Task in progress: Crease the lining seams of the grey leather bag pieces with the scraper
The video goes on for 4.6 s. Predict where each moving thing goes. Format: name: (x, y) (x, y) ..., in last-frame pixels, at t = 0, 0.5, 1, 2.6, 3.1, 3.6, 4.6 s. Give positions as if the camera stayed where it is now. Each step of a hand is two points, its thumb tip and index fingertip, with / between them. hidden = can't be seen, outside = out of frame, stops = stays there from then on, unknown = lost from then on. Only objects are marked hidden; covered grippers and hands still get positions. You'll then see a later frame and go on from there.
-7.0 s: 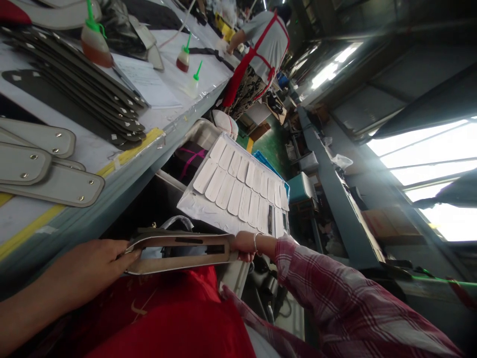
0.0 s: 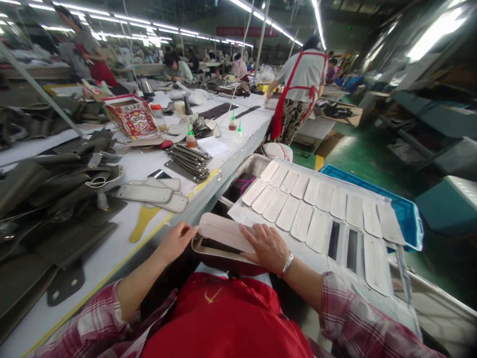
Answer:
grey leather bag body: (227, 261) (220, 256) (209, 261) (232, 238) (233, 236) (232, 236) (227, 236)
white oblong base panel: (227, 234) (222, 239) (223, 243) (229, 250) (227, 249) (227, 248) (224, 251)
left hand: (197, 229)/(193, 233) (195, 237)/(196, 244) (194, 237)/(194, 245) unknown

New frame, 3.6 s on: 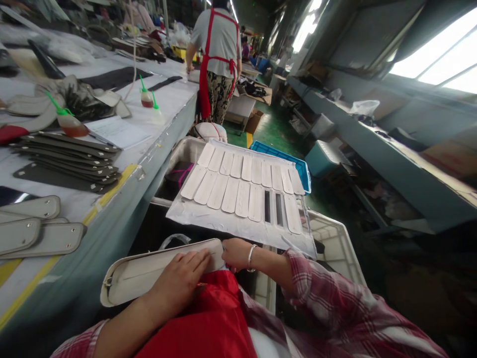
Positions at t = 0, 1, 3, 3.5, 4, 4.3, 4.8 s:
grey leather bag body: (164, 254) (159, 254) hidden (166, 253) (176, 280) (172, 275) (174, 271)
white oblong base panel: (160, 271) (158, 275) hidden (167, 270) (174, 262) stops
left hand: (203, 280)/(211, 258) (199, 274)/(209, 262) (77, 281)/(73, 292) (111, 282)/(101, 299) (118, 277)/(105, 291) (105, 263)/(99, 297) (116, 274)/(101, 290)
right hand: (226, 258)/(223, 263) (216, 254)/(224, 266) unknown

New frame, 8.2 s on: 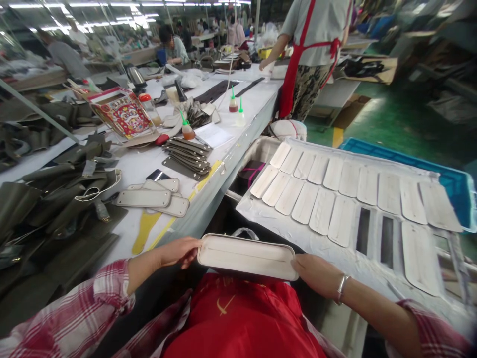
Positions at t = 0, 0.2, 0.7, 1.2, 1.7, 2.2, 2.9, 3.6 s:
grey leather bag body: (246, 275) (245, 273) (244, 240) (242, 246) (235, 245) (232, 240) (232, 240) (239, 240)
white oblong base panel: (247, 257) (246, 257) (246, 254) (241, 260) (234, 260) (233, 258) (232, 259) (236, 253)
left hand: (204, 241)/(194, 254) (199, 242)/(193, 255) (207, 244)/(200, 254) (217, 254)/(210, 261) (270, 299)/(286, 275) (273, 295)/(284, 273) (274, 298)/(284, 271) (267, 305)/(275, 258)
right hand: (296, 264)/(296, 271) (295, 264)/(295, 272) (291, 255)/(293, 271) (295, 264)/(300, 278) (293, 268)/(298, 279) (293, 263)/(299, 275) (293, 257)/(300, 275) (281, 260)/(295, 270)

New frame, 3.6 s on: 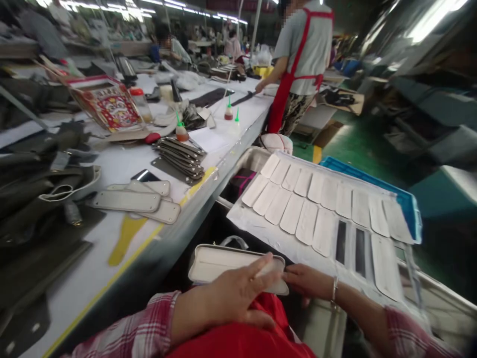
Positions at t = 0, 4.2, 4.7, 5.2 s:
grey leather bag body: (235, 252) hidden hidden (231, 295)
white oblong base panel: (231, 266) hidden hidden (231, 275)

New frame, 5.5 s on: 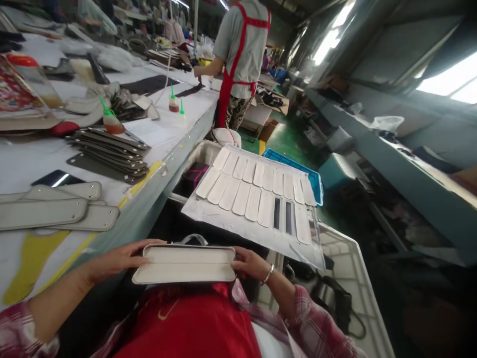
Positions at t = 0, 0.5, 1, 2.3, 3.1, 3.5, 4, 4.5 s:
grey leather bag body: (186, 281) (197, 267) (203, 269) (205, 251) (194, 251) (184, 252) (178, 259) (183, 249)
white oblong base panel: (186, 265) (194, 269) (199, 275) (198, 270) (190, 269) (184, 269) (181, 269) (188, 267)
left hand: (154, 258)/(166, 243) (218, 250)/(226, 251) (213, 259)/(222, 260) (196, 256)/(210, 253) (179, 255)/(195, 252) (169, 254)/(184, 251) (155, 253)/(169, 248) (149, 254)/(164, 248)
right hand: (231, 263)/(226, 249) (230, 250)/(225, 251) (230, 256)/(227, 259) (220, 253)/(214, 249) (205, 250)/(199, 251) (189, 250)/(183, 251) (166, 250)/(162, 252) (192, 249)/(189, 253)

